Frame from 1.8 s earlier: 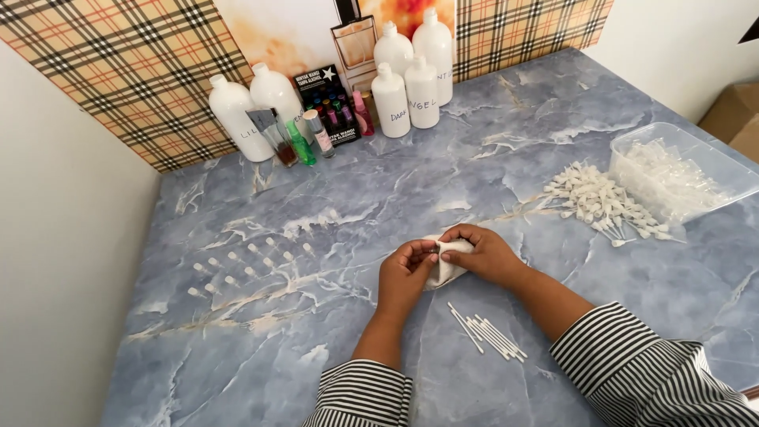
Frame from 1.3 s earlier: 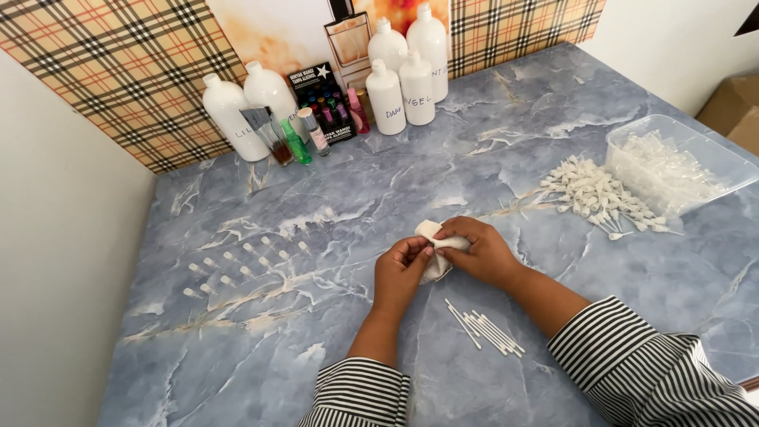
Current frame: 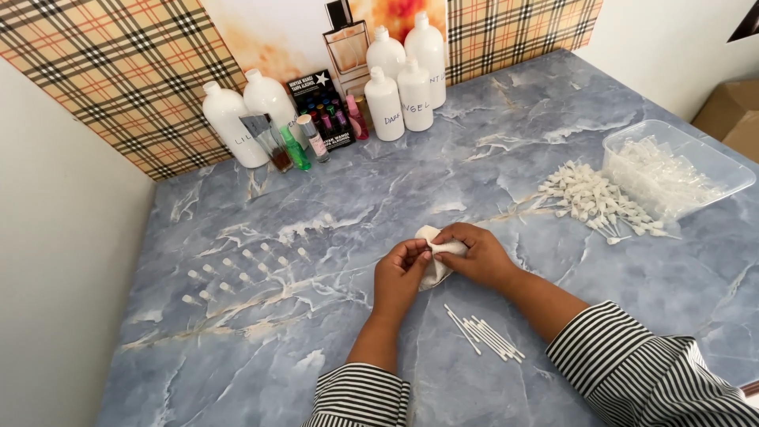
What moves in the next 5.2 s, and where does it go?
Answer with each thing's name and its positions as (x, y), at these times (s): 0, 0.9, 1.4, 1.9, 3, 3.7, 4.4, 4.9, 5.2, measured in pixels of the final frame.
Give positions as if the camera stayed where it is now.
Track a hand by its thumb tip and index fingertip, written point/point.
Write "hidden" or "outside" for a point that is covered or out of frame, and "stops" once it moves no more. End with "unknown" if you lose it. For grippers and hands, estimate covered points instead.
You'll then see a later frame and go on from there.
small white cloth: (436, 256) (436, 261) (436, 260) (434, 260) (430, 259) (431, 271) stops
small clear vial: (425, 248) (426, 249) (425, 247) (424, 246) (418, 246) (416, 255) stops

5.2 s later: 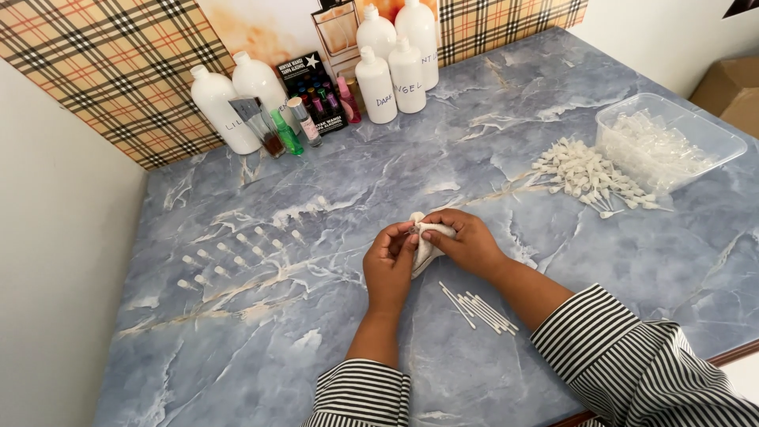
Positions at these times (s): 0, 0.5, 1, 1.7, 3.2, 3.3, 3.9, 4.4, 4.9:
small white cloth: (425, 246) (423, 250) (416, 304) (422, 294) stops
white cotton swab: (457, 305) (457, 305) (457, 305) (459, 310) (430, 226) (428, 227) (422, 231) stops
right hand: (423, 233)/(421, 224) (431, 239)/(431, 228) (413, 291)/(407, 274) (450, 305)/(460, 300) (440, 224)/(431, 213) (445, 227)/(444, 221) (444, 231)/(441, 229) stops

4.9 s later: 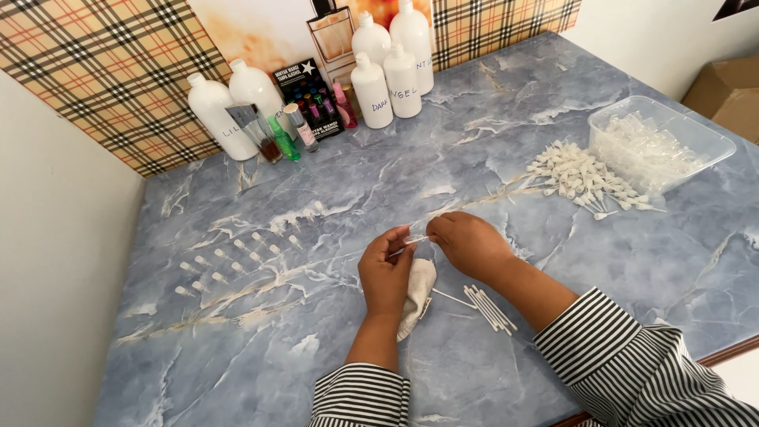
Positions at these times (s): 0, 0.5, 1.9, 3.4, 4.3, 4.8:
right hand: (434, 238)/(436, 233) (434, 232)/(436, 234) (435, 235)/(434, 231) (433, 237)/(433, 235) (438, 233)/(434, 233) (444, 221)/(445, 227)

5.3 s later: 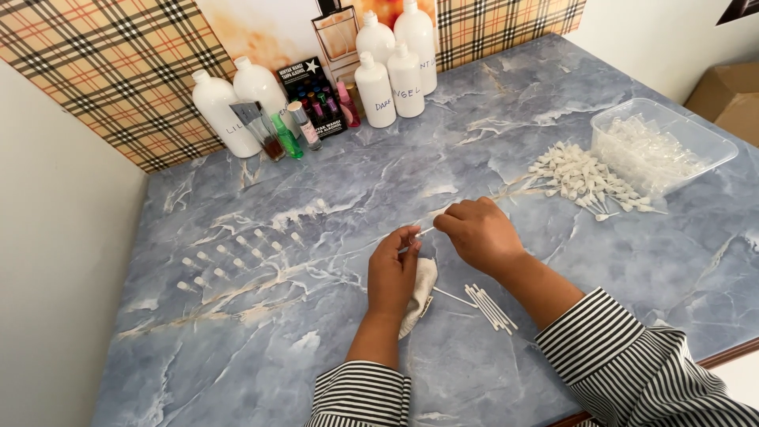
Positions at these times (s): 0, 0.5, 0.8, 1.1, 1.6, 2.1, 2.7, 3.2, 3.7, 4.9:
small clear vial: (407, 243) (406, 246) (404, 245) (404, 243) (405, 242) (405, 244) (408, 223) (412, 227) (412, 228) (442, 205)
white cotton swab: (427, 230) (427, 232) (430, 224) (432, 272) (447, 311) (437, 320) stops
left hand: (417, 244)/(417, 229) (417, 244)/(415, 231) (414, 243)/(411, 231) (413, 241)/(408, 230) (413, 241)/(410, 229) (418, 243)/(411, 232) (415, 224)/(410, 211) (414, 234)/(411, 223) (414, 239)/(410, 220) (419, 240)/(394, 201)
right hand: (445, 221)/(442, 228) (446, 223)/(446, 230) (448, 220)/(449, 224) (439, 273)/(442, 267) (460, 308)/(457, 303) (432, 294)/(430, 286) (419, 224)/(414, 210) (421, 233)/(417, 226) (422, 234)/(418, 225) (440, 212)/(437, 200)

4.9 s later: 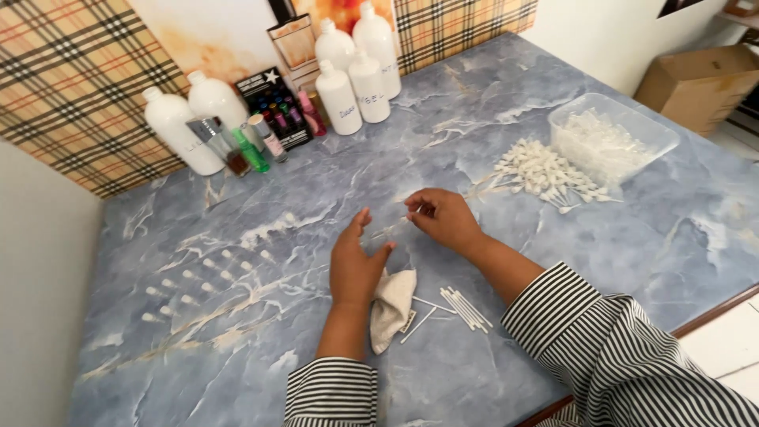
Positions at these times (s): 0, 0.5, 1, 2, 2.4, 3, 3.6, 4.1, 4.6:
small clear vial: (414, 210) (562, 172) (576, 206) (568, 198) (503, 177) (402, 218) (395, 232) (393, 237) (389, 236)
white vial cap with applicator stick: hidden hidden (568, 209) (562, 201) (496, 183) (398, 226) (391, 245) (390, 243) (374, 236)
left hand: (393, 247)/(366, 211) (514, 208)/(513, 186) (567, 223)/(568, 203) (559, 205)/(561, 198) (491, 190)/(492, 181) (398, 234)/(397, 223) (392, 251)/(392, 240) (391, 247)/(393, 239) (374, 242)/(373, 229)
right hand: (412, 217)/(408, 205) (561, 180)/(561, 170) (588, 212)/(578, 204) (577, 200)/(575, 197) (507, 177)/(502, 174) (404, 221)/(400, 208) (397, 240)/(393, 223) (394, 237)/(392, 233) (394, 245)/(390, 234)

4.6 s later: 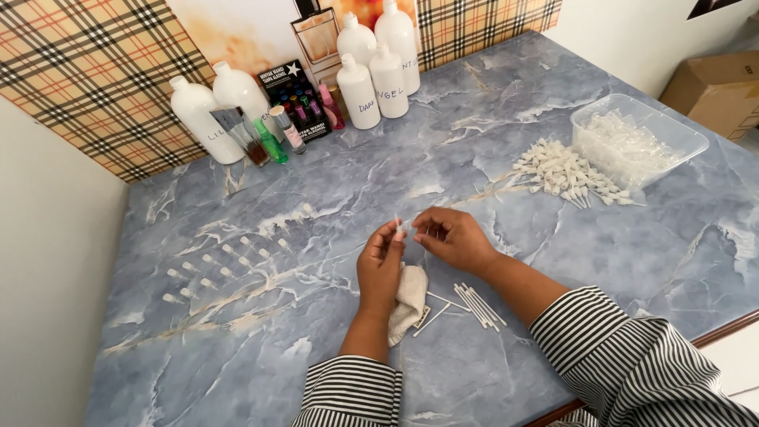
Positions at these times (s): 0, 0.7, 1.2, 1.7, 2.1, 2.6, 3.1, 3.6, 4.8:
small white cloth: (408, 301) (406, 301) (426, 248) (424, 255) (424, 254) (429, 250) (430, 250) (427, 254) (420, 264)
white vial cap with applicator stick: (400, 229) (368, 226) (399, 230) (412, 242) (412, 242) (414, 241) (416, 241) (413, 242) (399, 238)
left hand: (399, 235)/(399, 222) (372, 230)/(366, 220) (402, 235)/(399, 222) (419, 245)/(416, 239) (418, 244)/(416, 237) (421, 244)/(418, 236) (423, 244)/(419, 237) (419, 243)/(416, 237) (407, 241)/(404, 232)
right hand: (419, 239)/(415, 228) (407, 283)/(410, 274) (432, 210)/(431, 214) (419, 228)/(429, 219) (417, 229)/(428, 216) (419, 226)/(431, 204) (423, 224)/(432, 199) (419, 230)/(427, 202) (410, 239)/(410, 227)

